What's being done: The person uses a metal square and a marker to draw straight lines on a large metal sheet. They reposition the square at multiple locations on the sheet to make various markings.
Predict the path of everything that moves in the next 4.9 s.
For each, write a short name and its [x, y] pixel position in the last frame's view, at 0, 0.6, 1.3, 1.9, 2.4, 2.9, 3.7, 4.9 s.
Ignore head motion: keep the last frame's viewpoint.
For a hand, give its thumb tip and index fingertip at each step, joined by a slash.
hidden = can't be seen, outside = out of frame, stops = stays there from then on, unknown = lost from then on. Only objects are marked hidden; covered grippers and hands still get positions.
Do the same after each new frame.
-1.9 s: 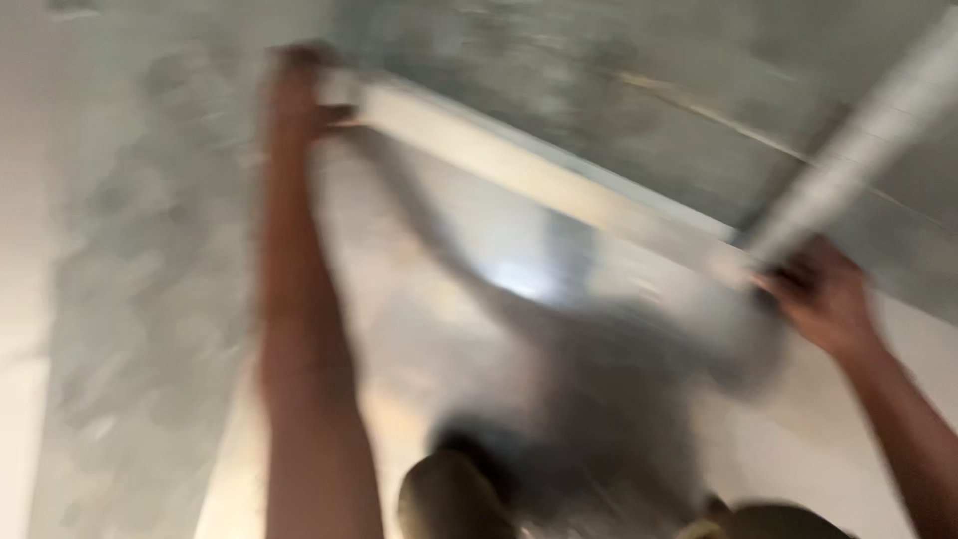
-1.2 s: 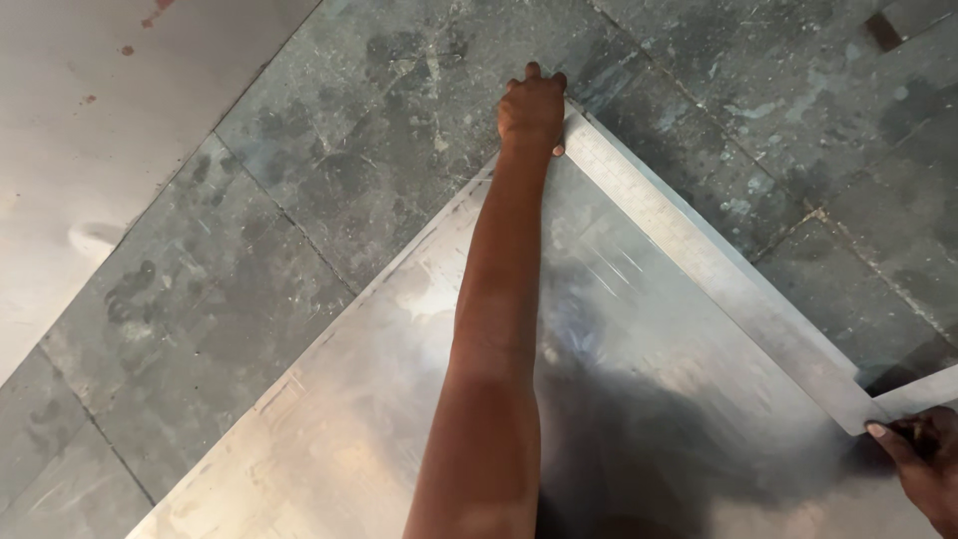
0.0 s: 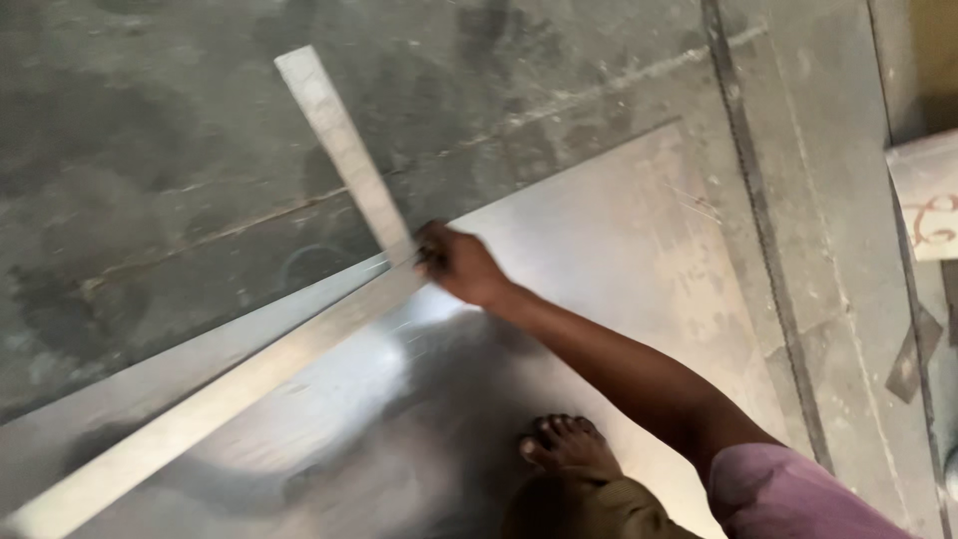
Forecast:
L-shaped metal square: [247, 382] [503, 238] [520, 217] [510, 223] [505, 227] [510, 223] [318, 277] [200, 367]
small yellow marker: hidden hidden hidden [367, 322] [361, 318] [425, 256] [517, 166] hidden
right hand: [421, 261]/[422, 236] [617, 215]/[616, 186] [603, 218]/[603, 189] [373, 324]/[366, 319] [369, 322]/[363, 318] [450, 379]/[443, 379] [494, 199]/[515, 170] [372, 286]/[384, 276]

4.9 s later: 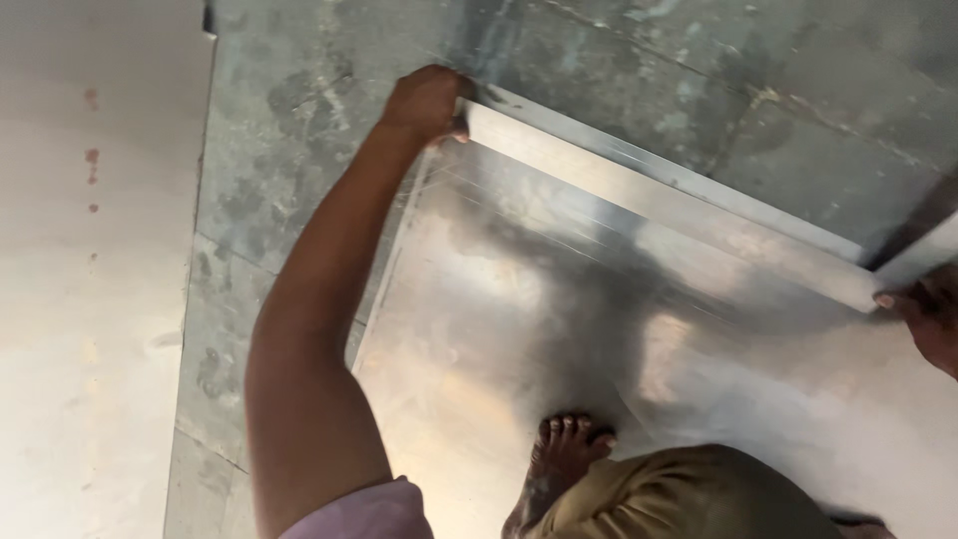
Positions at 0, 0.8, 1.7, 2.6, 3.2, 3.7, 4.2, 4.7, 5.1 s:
L-shaped metal square: [689, 214] [653, 210] [686, 220] [696, 213] [692, 213] [634, 217] [654, 219] [664, 219] [695, 216]
left hand: [460, 139]/[473, 105] [452, 145]/[470, 119] [472, 126]/[491, 98] [462, 135]/[473, 118] [464, 136]/[490, 108] [449, 141]/[454, 112] [443, 139]/[445, 109] [455, 129]/[481, 102] [461, 137]/[481, 109]
right hand: [860, 292]/[879, 295] [865, 290]/[907, 301] [863, 288]/[895, 297] [851, 280]/[886, 289] [879, 285]/[922, 285] outside [820, 304]/[934, 265] [731, 317]/[754, 319] [739, 314]/[836, 293]

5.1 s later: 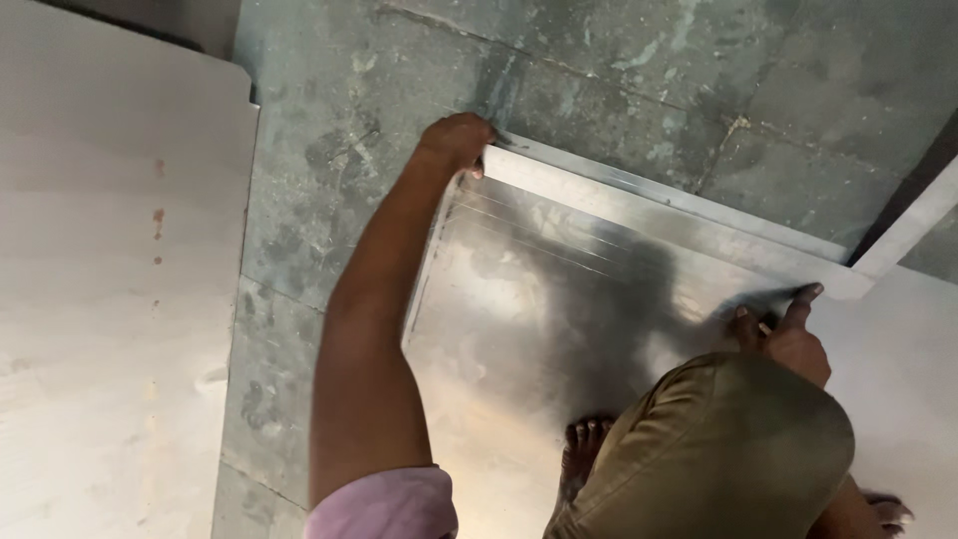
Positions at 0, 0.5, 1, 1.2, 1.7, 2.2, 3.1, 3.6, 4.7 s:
L-shaped metal square: [689, 231] [682, 226] [685, 227] [687, 227] [842, 268] outside outside outside outside
left hand: [474, 175]/[490, 149] [477, 164]/[485, 154] [501, 189]/[493, 136] [502, 189]/[496, 135] [640, 226]/[634, 187] [787, 304]/[747, 270] [815, 308]/[804, 264] [788, 303]/[778, 264] [815, 305]/[805, 260]
right hand: [738, 317]/[824, 291] [752, 321]/[822, 286] [752, 326]/[820, 282] [750, 324]/[818, 279] outside outside outside outside outside

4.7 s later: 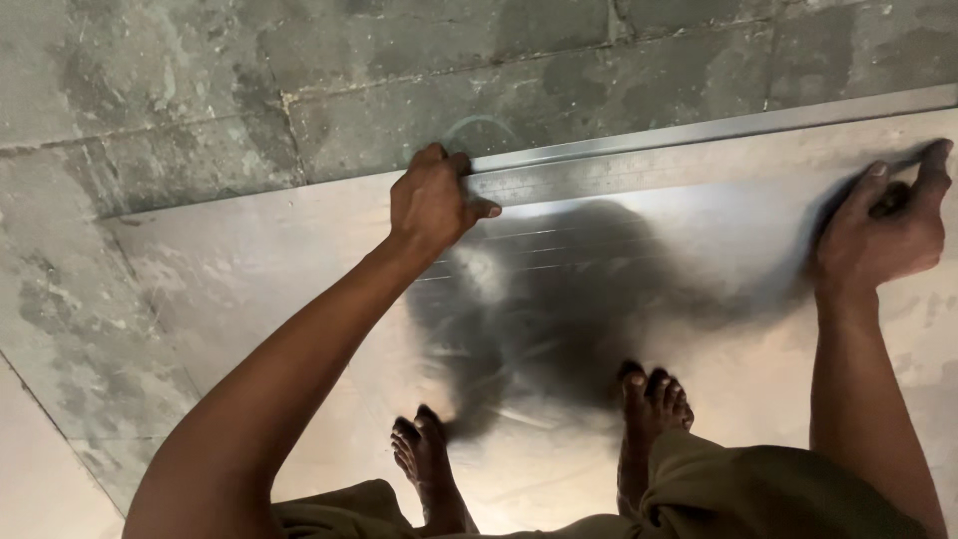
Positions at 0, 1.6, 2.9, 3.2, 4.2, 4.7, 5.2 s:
L-shaped metal square: [733, 159] outside hidden outside [411, 521] stops
small yellow marker: hidden hidden hidden hidden [231, 538] outside [250, 538]
left hand: [495, 214]/[468, 175] [407, 205]/[393, 194] unknown
right hand: [878, 181]/[950, 140] outside [213, 538]/outside [217, 518]/[189, 518] [240, 536]/outside outside [258, 536]/outside

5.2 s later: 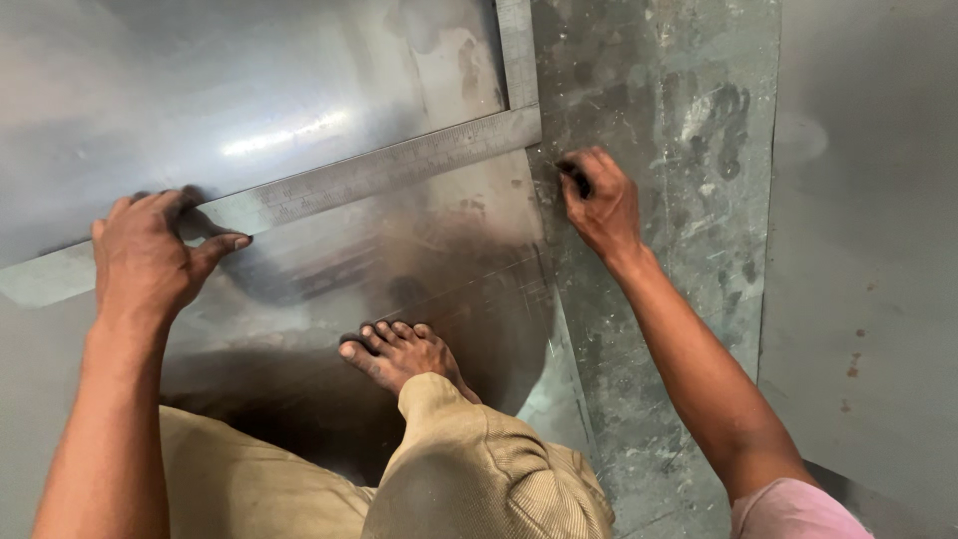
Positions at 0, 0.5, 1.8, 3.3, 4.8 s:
small yellow marker: [575, 175] [539, 164] [520, 155] [518, 161] [521, 195]
right hand: [563, 172]/[562, 156] [537, 173]/[539, 154] [523, 162]/[526, 155] [521, 169]/[520, 152] [521, 203]/[521, 186]

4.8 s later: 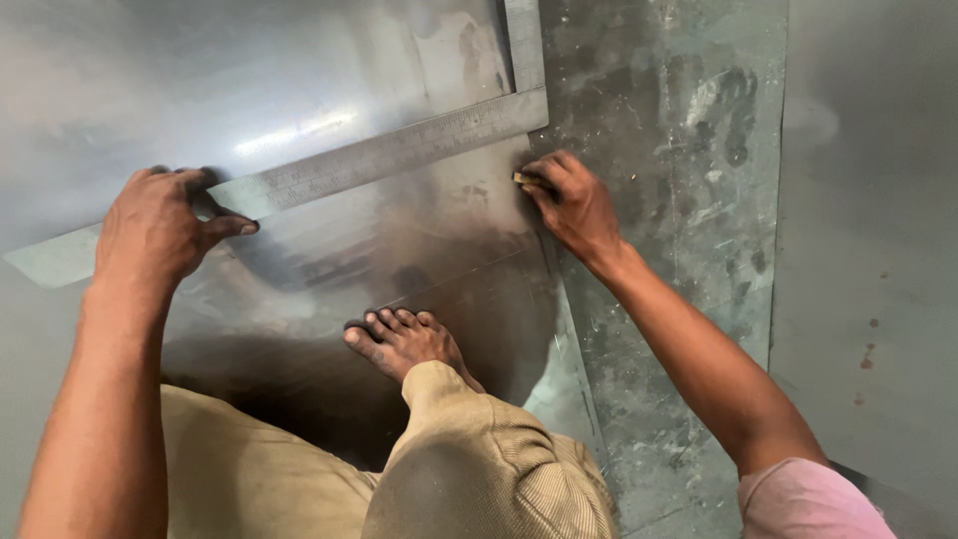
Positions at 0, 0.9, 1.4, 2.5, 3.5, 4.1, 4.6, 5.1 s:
L-shaped metal square: [322, 174] [326, 174] [329, 175] [272, 210] [276, 212] [294, 199] [327, 184] [285, 197]
small yellow marker: [527, 180] [500, 147] [506, 156] hidden hidden hidden [196, 279] [144, 295]
left hand: [252, 227]/[220, 187] [255, 230]/[224, 190] [252, 232]/[216, 188] [51, 324]/outside [78, 312]/[10, 272] [78, 306]/[38, 265] [87, 305]/[37, 266] [94, 301]/[44, 270]
right hand: [527, 188]/[527, 170] [516, 164]/[514, 156] [503, 163]/[504, 151] [439, 200]/[442, 194] [440, 193]/[441, 191] [435, 192]/[442, 184] [205, 284]/[193, 274] [153, 302]/[140, 289]

